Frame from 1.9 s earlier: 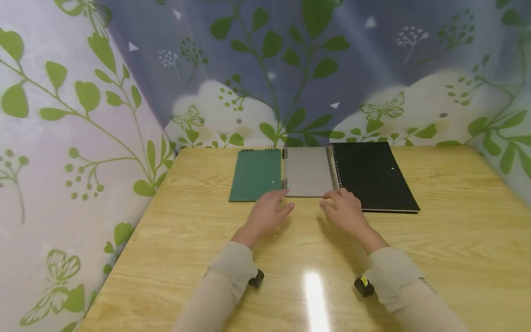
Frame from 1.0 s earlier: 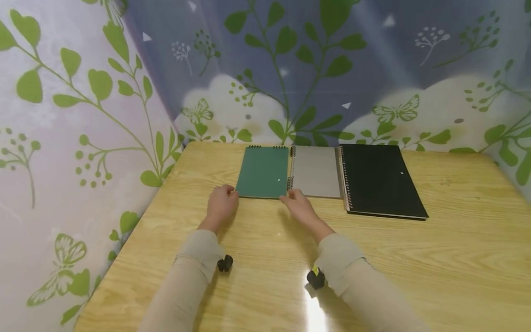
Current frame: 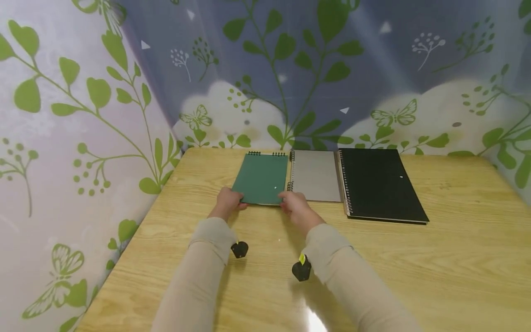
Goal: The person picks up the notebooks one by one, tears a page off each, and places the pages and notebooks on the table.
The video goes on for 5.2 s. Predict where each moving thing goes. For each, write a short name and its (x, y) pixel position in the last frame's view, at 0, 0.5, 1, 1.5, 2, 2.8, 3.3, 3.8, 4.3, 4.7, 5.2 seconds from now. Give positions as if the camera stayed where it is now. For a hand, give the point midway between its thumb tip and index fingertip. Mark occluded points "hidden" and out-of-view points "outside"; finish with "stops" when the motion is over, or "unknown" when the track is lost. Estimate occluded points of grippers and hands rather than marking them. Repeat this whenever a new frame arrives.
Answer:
green spiral notebook: (261, 178) (260, 179) (253, 199) (249, 225) (248, 232) (245, 229) (245, 229) (247, 228) (251, 207) (254, 207) (257, 207)
left hand: (240, 191) (241, 192) (232, 218) (225, 243) (220, 249) (215, 234) (221, 210) (227, 194) (237, 173) (240, 170) (241, 178)
right hand: (281, 194) (279, 193) (277, 218) (272, 251) (270, 259) (270, 250) (269, 226) (269, 238) (265, 242) stops

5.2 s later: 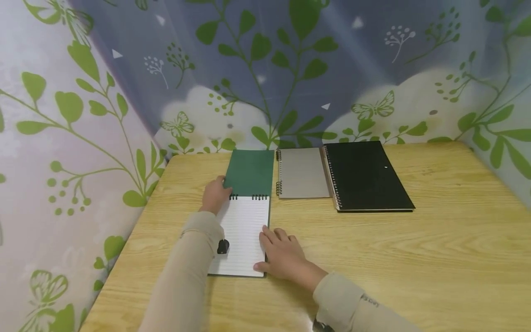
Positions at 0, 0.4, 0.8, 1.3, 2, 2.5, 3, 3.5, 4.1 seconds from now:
left hand: (229, 182) (234, 186) (234, 185) (238, 227) (238, 253) (237, 251) (238, 249) (235, 241) (230, 237)
right hand: (258, 245) (257, 245) (257, 244) (258, 244) (258, 242) (258, 238) (258, 234) (260, 228) (273, 207)

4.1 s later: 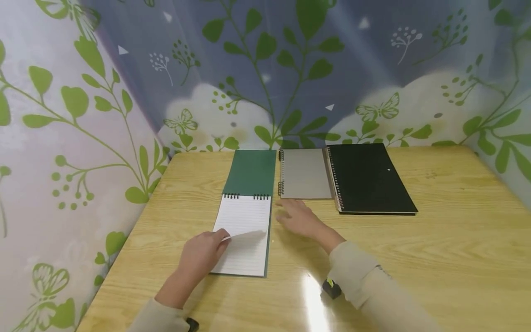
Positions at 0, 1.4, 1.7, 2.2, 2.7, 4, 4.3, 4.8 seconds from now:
white lined notebook page: (243, 220) (224, 203) (221, 200) (223, 203) (222, 201) (214, 198) (206, 197) (202, 197)
left hand: (231, 236) (201, 206) (197, 204) (202, 209) (201, 205) (194, 202) (189, 204) unknown

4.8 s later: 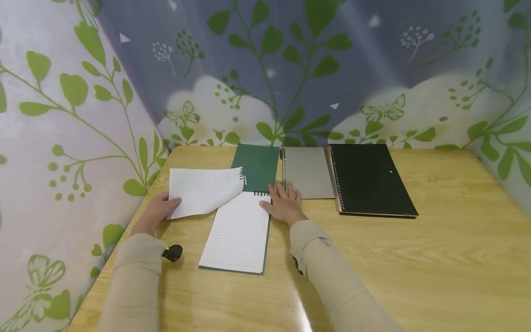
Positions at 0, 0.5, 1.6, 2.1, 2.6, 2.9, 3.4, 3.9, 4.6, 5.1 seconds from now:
white lined notebook page: (202, 192) (198, 192) (192, 189) (186, 189) (179, 188) (175, 188) (169, 177) (193, 187) (192, 203) (193, 204)

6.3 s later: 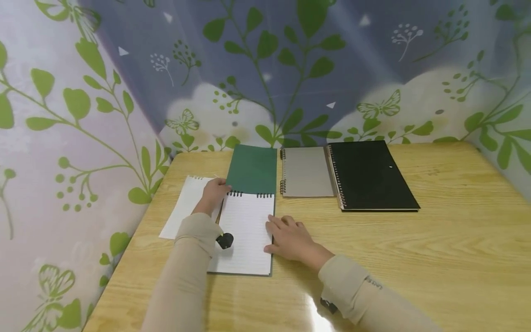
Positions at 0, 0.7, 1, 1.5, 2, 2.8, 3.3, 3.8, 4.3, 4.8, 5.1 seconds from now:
green spiral notebook: (248, 207) (248, 207) (248, 208) (245, 210) (241, 227) (245, 229) (246, 222) (241, 221) stops
left hand: (231, 182) (231, 155) (228, 145) (221, 142) (222, 185) (242, 246) (242, 240) (262, 202) (285, 179) stops
right hand: (265, 231) (265, 231) (266, 230) (265, 226) (273, 197) (265, 225) (264, 222) (304, 185) (322, 182) (321, 186) (320, 190)

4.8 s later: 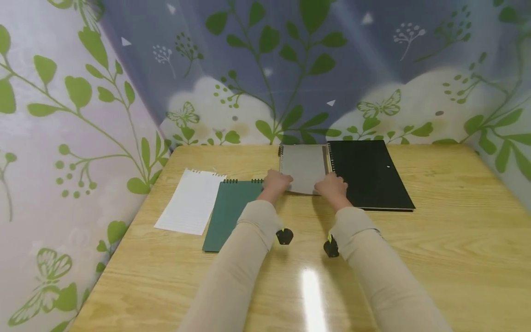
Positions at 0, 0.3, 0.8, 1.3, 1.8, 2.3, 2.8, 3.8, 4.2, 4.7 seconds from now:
gray spiral notebook: (304, 169) (302, 167) (303, 158) (305, 183) (302, 207) (302, 210) (303, 208) (297, 206) (291, 207) (291, 209)
left hand: (284, 176) (286, 175) (284, 170) (281, 192) (284, 215) (287, 220) (288, 209) (277, 171) (263, 172) (238, 183)
right hand: (319, 183) (318, 187) (322, 171) (330, 183) (326, 205) (326, 209) (326, 199) (267, 215) (299, 202) (319, 198)

